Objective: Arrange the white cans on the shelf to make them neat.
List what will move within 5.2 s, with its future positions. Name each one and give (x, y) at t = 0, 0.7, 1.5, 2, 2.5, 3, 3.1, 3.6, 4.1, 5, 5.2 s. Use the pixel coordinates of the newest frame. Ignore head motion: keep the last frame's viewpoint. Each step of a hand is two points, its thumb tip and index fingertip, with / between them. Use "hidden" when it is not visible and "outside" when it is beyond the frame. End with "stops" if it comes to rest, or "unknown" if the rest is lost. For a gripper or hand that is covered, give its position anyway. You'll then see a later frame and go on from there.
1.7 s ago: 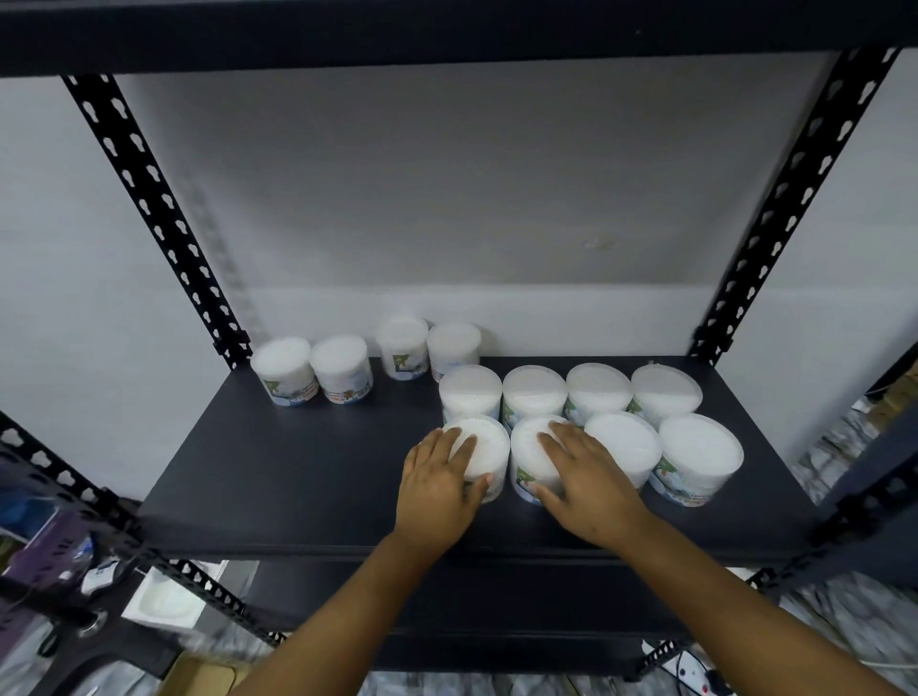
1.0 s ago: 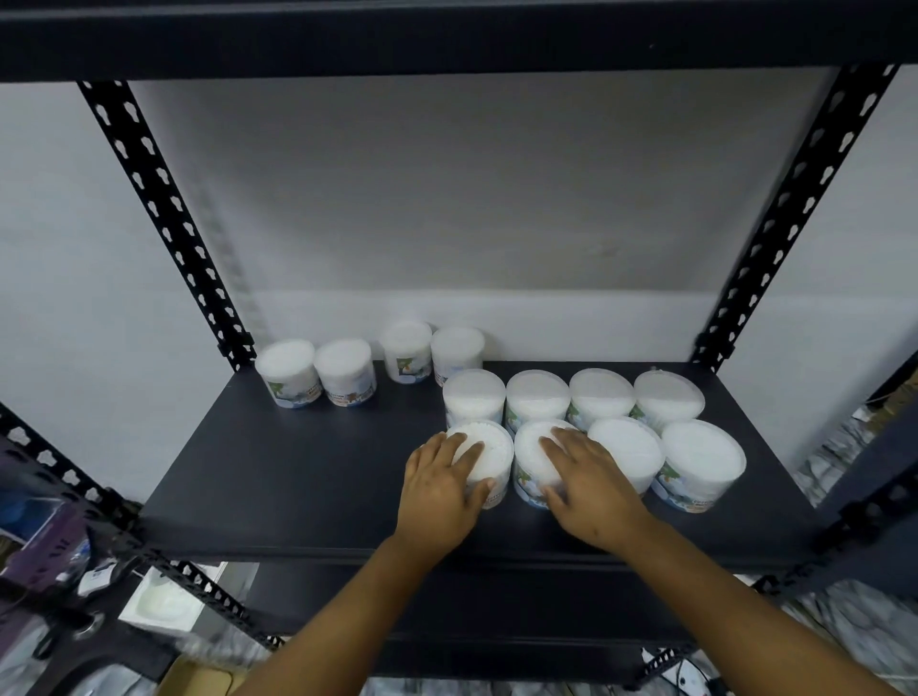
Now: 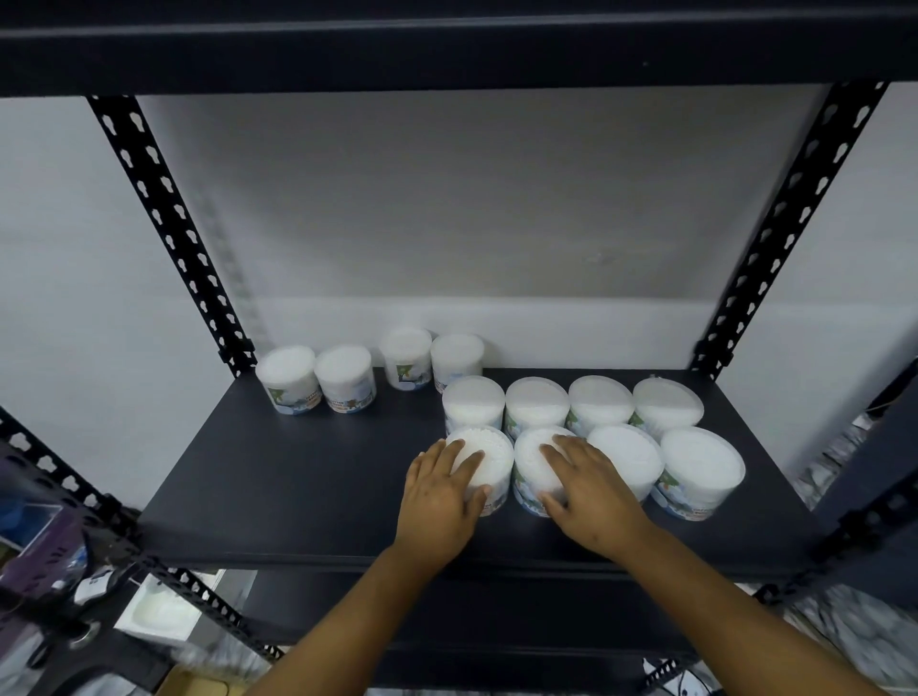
white can with printed label: (545, 469) (545, 469) (546, 469) (525, 462) stops
white can with printed label: (407, 359) (407, 359) (407, 359) (407, 359) (407, 359) (408, 355) (409, 357) (411, 360) (395, 335) (342, 398) (351, 412)
white can with printed label: (458, 359) (458, 359) (458, 359) (458, 359) (458, 359) (453, 361) (453, 362) (455, 362) (441, 345) (394, 398) (401, 409)
left hand: (485, 486)/(475, 457) (486, 483)/(475, 449) (482, 479)/(476, 441) (477, 450)/(456, 410) (435, 369)/(415, 340) (417, 358)/(401, 318) (415, 360)/(403, 320) (413, 360)/(405, 324) (396, 338)/(380, 294) (340, 402)/(319, 357) (348, 418)/(331, 374)
right hand: (539, 489)/(541, 440) (544, 498)/(548, 452) (540, 489)/(541, 437) (505, 447)/(520, 403) (447, 377)/(472, 347) (426, 365)/(453, 329) (420, 365)/(450, 330) (424, 365)/(446, 330) (408, 352)/(436, 309) (362, 410)/(381, 360) (369, 420)/(387, 373)

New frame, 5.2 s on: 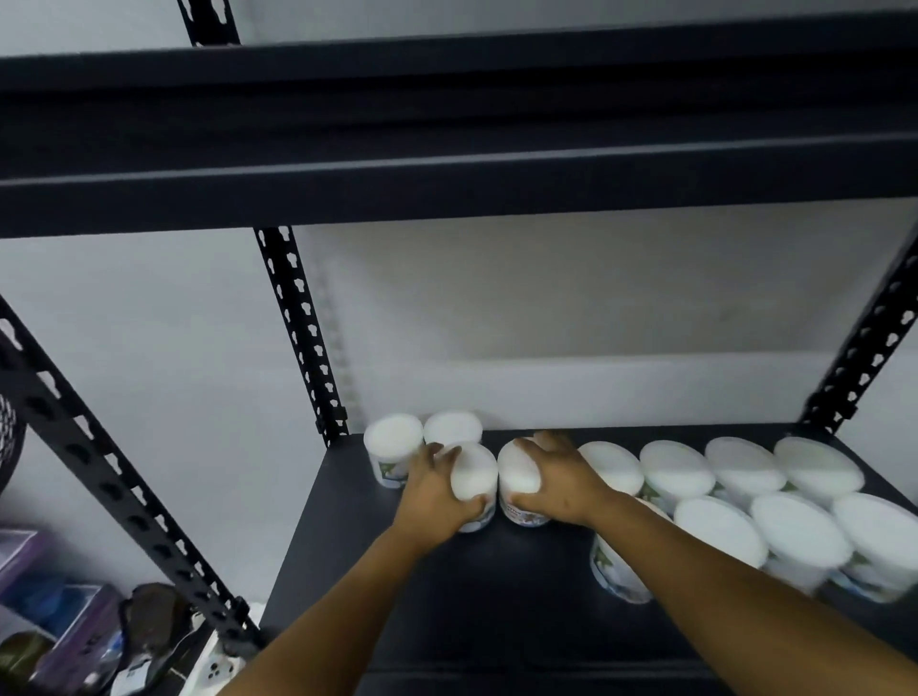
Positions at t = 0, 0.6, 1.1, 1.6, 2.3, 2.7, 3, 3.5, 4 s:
left hand: (488, 497)/(457, 447) (497, 506)/(465, 451) (487, 503)/(469, 465) stops
right hand: (510, 498)/(515, 443) (513, 504)/(521, 438) (522, 497)/(525, 466) (520, 496)/(531, 460) stops

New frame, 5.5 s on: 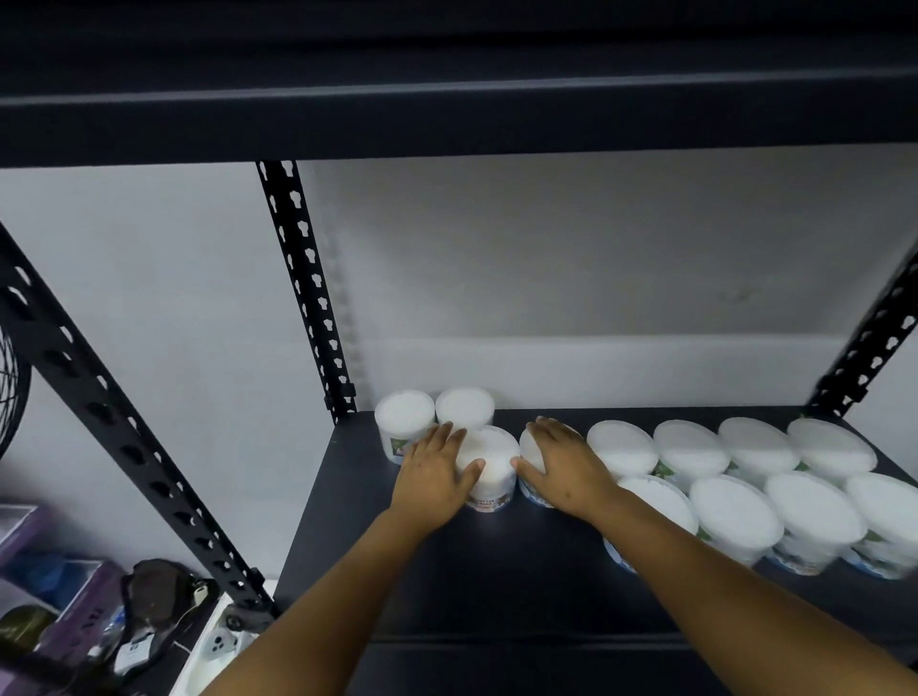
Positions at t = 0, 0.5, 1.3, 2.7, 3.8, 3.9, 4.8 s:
white can with printed label: (406, 425) (406, 422) (408, 424) (414, 386) (497, 541) (499, 540) (501, 530)
white can with printed label: (465, 415) (460, 416) (459, 419) (469, 378) (572, 540) (571, 539) (571, 530)
left hand: (479, 457)/(462, 422) (433, 425)/(413, 394) (421, 438)/(400, 394) (429, 393)/(395, 343) (530, 553)/(474, 488) (532, 553)/(474, 490) (537, 543)/(479, 489)
right hand: (514, 456)/(530, 417) (458, 426)/(478, 390) (440, 430)/(460, 385) (453, 389)/(473, 333) (551, 566)/(564, 498) (550, 563)/(564, 503) (552, 549)/(568, 481)

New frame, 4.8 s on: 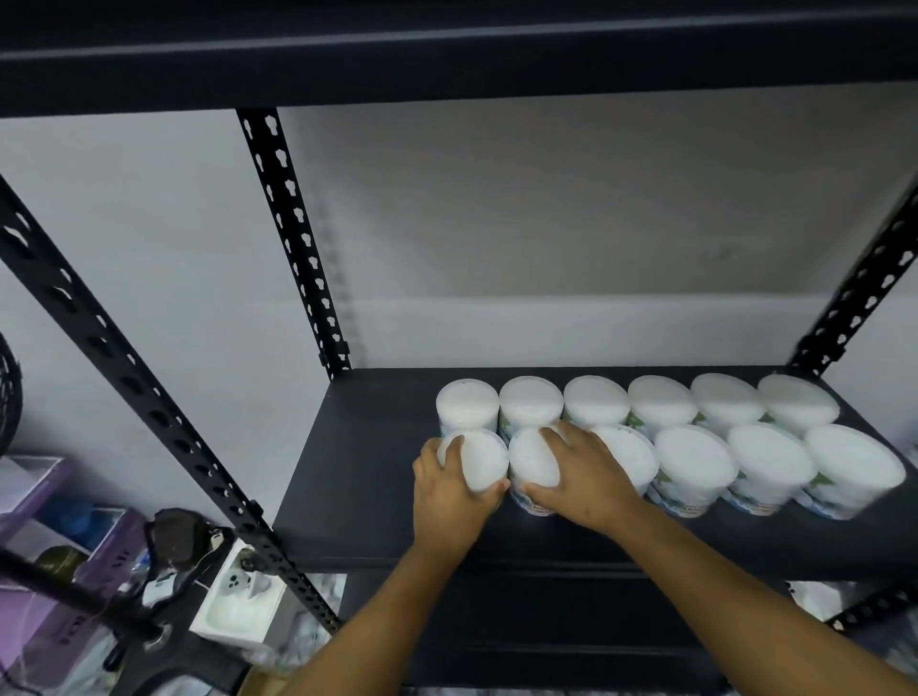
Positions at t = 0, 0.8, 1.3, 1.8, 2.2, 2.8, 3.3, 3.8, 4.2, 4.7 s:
left hand: (507, 481)/(456, 434) (507, 483)/(472, 446) (494, 483)/(473, 448) (493, 487)/(472, 444) (492, 490)/(467, 444) (491, 490)/(470, 445) (488, 486)/(471, 447) stops
right hand: (520, 486)/(540, 427) (532, 487)/(539, 429) (539, 487)/(536, 443) (541, 487)/(538, 445) (533, 486)/(537, 436) (527, 485)/(536, 435) stops

